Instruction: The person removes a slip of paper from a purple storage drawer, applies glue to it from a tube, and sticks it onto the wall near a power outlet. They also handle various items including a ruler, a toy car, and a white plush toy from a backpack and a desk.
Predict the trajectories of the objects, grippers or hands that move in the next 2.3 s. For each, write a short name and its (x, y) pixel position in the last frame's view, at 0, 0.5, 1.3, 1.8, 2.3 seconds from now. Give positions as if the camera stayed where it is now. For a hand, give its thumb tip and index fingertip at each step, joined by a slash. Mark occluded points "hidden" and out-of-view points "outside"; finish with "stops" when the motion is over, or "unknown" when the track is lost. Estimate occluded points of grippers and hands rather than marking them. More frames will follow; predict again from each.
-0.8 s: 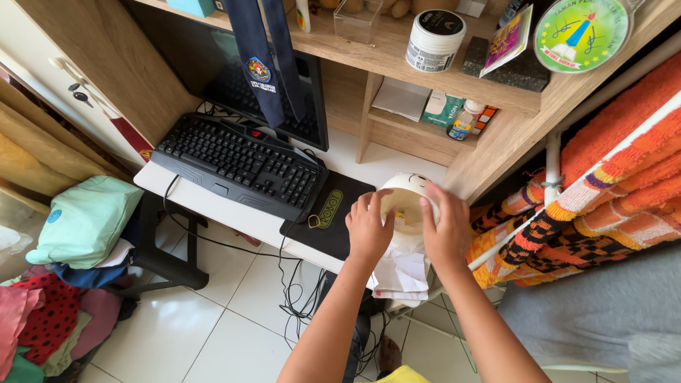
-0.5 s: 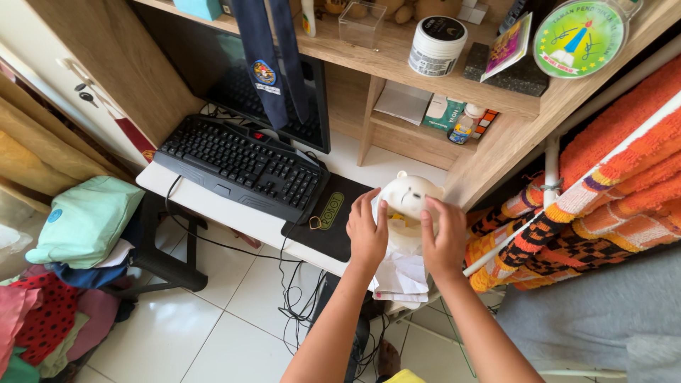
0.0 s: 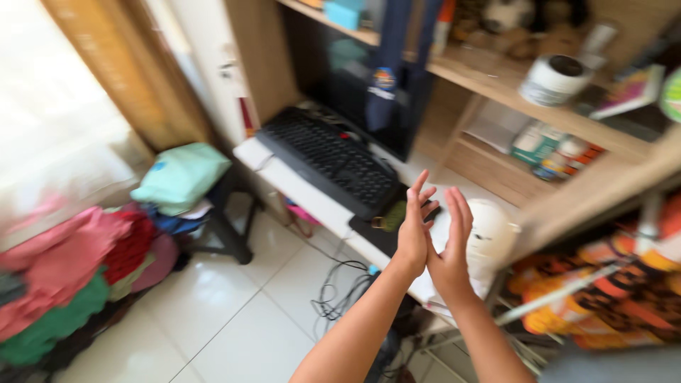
left hand: (410, 192)/(424, 176) (363, 299)/(364, 269) outside unknown
right hand: (423, 227)/(447, 194) (358, 288)/(382, 230) outside unknown

